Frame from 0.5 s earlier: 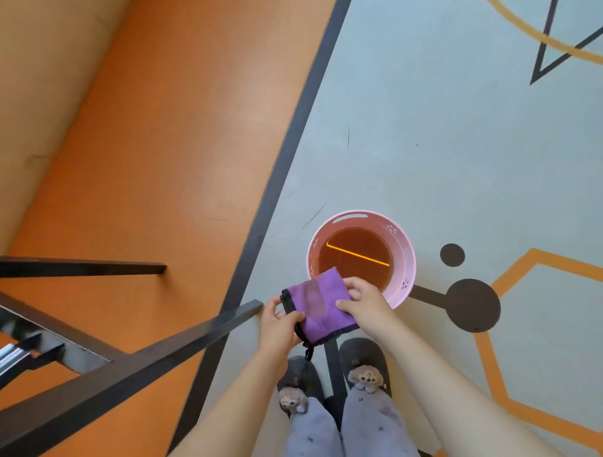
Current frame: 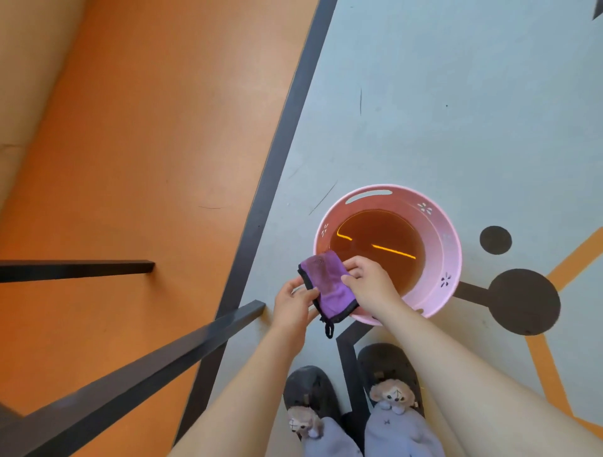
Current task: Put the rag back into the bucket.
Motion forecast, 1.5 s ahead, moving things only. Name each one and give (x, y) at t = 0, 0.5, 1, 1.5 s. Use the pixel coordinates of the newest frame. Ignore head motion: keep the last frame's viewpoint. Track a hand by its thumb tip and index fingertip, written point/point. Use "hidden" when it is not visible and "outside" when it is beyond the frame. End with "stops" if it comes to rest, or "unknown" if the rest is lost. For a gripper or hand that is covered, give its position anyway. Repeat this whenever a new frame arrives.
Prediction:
left hand: (319, 291)/(314, 279) (343, 323)/(336, 298) (320, 268)/(327, 276) (289, 294)/(283, 294)
right hand: (341, 275)/(338, 270) (350, 305)/(339, 272) (323, 261)/(326, 273) (373, 251)/(372, 235)

